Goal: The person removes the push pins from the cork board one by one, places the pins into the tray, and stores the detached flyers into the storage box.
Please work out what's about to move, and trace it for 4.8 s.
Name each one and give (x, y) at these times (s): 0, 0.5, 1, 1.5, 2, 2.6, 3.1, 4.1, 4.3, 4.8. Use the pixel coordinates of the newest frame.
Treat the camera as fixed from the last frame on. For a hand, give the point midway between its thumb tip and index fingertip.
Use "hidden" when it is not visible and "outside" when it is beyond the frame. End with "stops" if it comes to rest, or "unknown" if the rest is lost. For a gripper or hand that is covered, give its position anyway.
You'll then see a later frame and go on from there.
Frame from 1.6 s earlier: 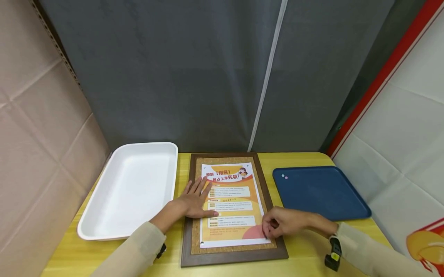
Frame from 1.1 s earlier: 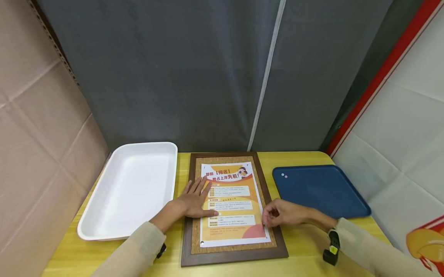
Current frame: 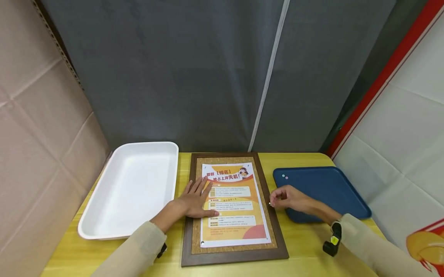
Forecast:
small dark push pin with metal point: (269, 203) (276, 194) (285, 187) (288, 183) (290, 181) stops
right hand: (273, 207) (280, 197) (287, 189) (290, 185) (293, 183) (292, 183) (292, 182) (295, 179) (294, 179) (286, 179)

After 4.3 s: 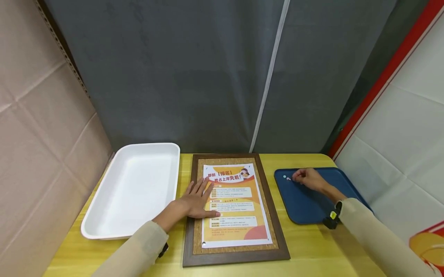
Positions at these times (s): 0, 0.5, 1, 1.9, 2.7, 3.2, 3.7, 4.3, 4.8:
right hand: (295, 180) (287, 180) (276, 185) (254, 200) (230, 222) (218, 235) (211, 240) (206, 243) (206, 245)

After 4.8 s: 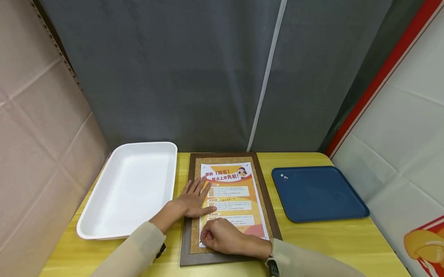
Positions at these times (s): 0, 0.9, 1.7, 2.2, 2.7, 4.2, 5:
black push pin: (202, 242) (202, 242) (202, 242) (202, 243) (201, 244) (209, 236) (223, 222)
right hand: (203, 244) (204, 245) (204, 246) (203, 248) (203, 248) (211, 240) (225, 225)

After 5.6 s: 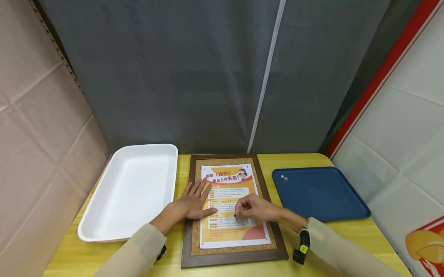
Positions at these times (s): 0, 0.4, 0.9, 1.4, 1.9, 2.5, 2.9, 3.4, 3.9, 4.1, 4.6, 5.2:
black push pin: (234, 215) (241, 208) (248, 202) (257, 193) (265, 187) (276, 182) (281, 180) (288, 180) stops
right hand: (237, 218) (244, 210) (251, 203) (260, 195) (268, 189) (279, 184) (285, 181) (291, 180) (292, 182) (292, 182) (291, 182) (291, 179)

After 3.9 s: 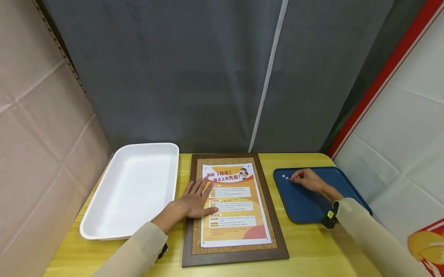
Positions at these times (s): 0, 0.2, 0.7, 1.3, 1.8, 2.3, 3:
right hand: (293, 182) (293, 182) (293, 182) (292, 179) (285, 172) (270, 174) (258, 183)

